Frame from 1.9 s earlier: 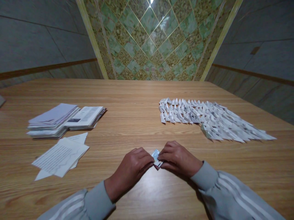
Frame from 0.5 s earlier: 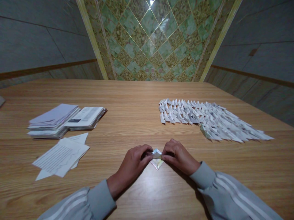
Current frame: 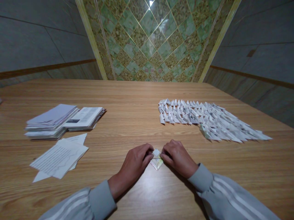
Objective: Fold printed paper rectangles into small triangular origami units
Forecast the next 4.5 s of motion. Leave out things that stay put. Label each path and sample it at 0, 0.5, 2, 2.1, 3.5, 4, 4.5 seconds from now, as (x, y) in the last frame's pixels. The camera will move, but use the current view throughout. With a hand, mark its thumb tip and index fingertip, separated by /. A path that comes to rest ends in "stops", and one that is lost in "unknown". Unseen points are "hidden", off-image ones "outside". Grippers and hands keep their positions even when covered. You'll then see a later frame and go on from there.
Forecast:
right hand: (161, 155)/(163, 156) (161, 154)/(164, 156) (158, 154)/(158, 153) (158, 154)/(158, 150) (160, 152)/(162, 158) (155, 159)/(159, 159) (155, 162)/(158, 160)

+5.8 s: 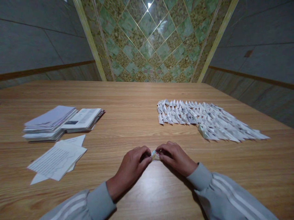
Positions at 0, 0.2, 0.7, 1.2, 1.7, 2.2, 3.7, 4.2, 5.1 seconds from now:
folded colorful printed paper boat: (155, 156) (155, 155) (155, 156) (156, 157) (154, 157) (154, 158) (153, 155) (150, 154) (154, 162)
left hand: (150, 158)/(150, 160) (150, 159)/(151, 159) (150, 160)/(152, 162) (153, 161)/(156, 160) (153, 160)/(156, 159) (155, 159)/(155, 164) (149, 152)/(146, 156) (149, 152)/(146, 157) (155, 166)/(152, 167)
right hand: (159, 156)/(156, 154) (161, 156)/(159, 155) (160, 156)/(159, 156) (161, 156)/(159, 157) (155, 157)/(155, 156) (155, 159)/(157, 161) (158, 151)/(158, 159) (158, 155)/(151, 159) (155, 157)/(158, 165)

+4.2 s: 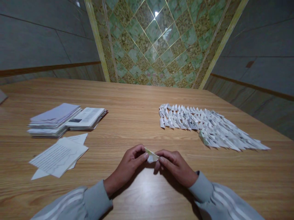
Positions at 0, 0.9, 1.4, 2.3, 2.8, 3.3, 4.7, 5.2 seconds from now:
folded colorful printed paper boat: (152, 156) (155, 165) (155, 160) (153, 161) (153, 156) (155, 158) (155, 167) (155, 163)
left hand: (151, 154)/(147, 159) (156, 169)/(153, 170) (153, 158)/(148, 158) (152, 162)/(150, 156) (150, 159)/(151, 159) (155, 161)/(154, 153) (155, 165)/(152, 170) (154, 163)/(151, 170)
right hand: (159, 158)/(152, 162) (157, 161)/(159, 168) (157, 159)/(154, 159) (157, 162)/(152, 155) (159, 160)/(154, 156) (155, 161)/(158, 153) (156, 161)/(160, 169) (155, 161)/(157, 164)

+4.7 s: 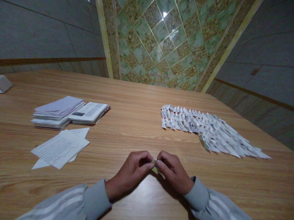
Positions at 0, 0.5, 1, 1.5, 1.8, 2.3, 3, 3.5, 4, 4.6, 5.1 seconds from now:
folded colorful printed paper boat: (155, 166) (155, 163) (155, 161) (153, 165) (154, 161) (154, 164) (154, 159) (154, 164) (154, 161) stops
left hand: (155, 164)/(152, 169) (154, 163)/(151, 169) (155, 161)/(152, 165) (154, 163)/(151, 169) (155, 161)/(153, 163) (156, 163)/(152, 167) (154, 162)/(152, 164) (154, 165)/(152, 171) (152, 158)/(152, 162) (154, 163)/(152, 167) (155, 164)/(153, 169)
right hand: (156, 160)/(160, 169) (156, 160)/(157, 164) (158, 158)/(160, 162) (155, 162)/(158, 169) (157, 159)/(159, 166) (156, 161)/(157, 169) (157, 159)/(159, 167) (155, 162)/(157, 168) (156, 161)/(158, 163) (158, 156)/(160, 163) (155, 159)/(156, 165)

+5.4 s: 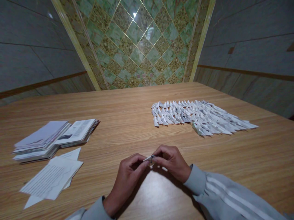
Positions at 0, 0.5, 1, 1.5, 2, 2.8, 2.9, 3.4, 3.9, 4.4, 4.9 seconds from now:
folded colorful printed paper boat: (150, 161) (151, 167) (151, 166) (151, 169) (147, 157) (146, 156) (146, 156) (145, 158) (148, 161) stops
left hand: (149, 162)/(150, 166) (150, 163)/(151, 171) (150, 162)/(150, 168) (151, 163)/(150, 170) (136, 152)/(137, 157) (136, 152)/(137, 156) (135, 152)/(136, 157) (149, 161)/(142, 156) (147, 161)/(142, 160) (150, 162)/(149, 161) (149, 159)/(147, 161)
right hand: (151, 159)/(153, 161) (148, 167)/(151, 163) (149, 162)/(148, 161) (149, 163)/(151, 165) (157, 149)/(158, 152) (151, 157)/(154, 161) (152, 155)/(156, 160) (149, 161)/(154, 163) (148, 164)/(154, 166) (151, 162)/(154, 165) (151, 160)/(154, 168)

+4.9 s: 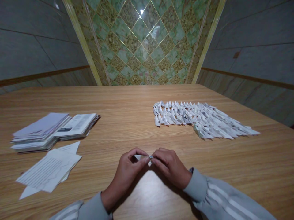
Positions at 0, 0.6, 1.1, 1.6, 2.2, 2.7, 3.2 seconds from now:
folded colorful printed paper boat: (147, 159) (147, 159) (148, 155) (146, 155) (192, 134) (195, 131) (193, 131)
left hand: (150, 158)/(147, 159) (152, 160)/(149, 161) (146, 153)/(146, 157) (141, 150)/(142, 154) (141, 151)/(142, 148) (141, 151)/(142, 149) (143, 152)/(144, 149)
right hand: (151, 159)/(153, 167) (151, 158)/(156, 167) (153, 157)/(156, 164) (154, 155)/(154, 162) (198, 139)/(199, 148) (198, 135)/(201, 145) (196, 136)/(199, 137)

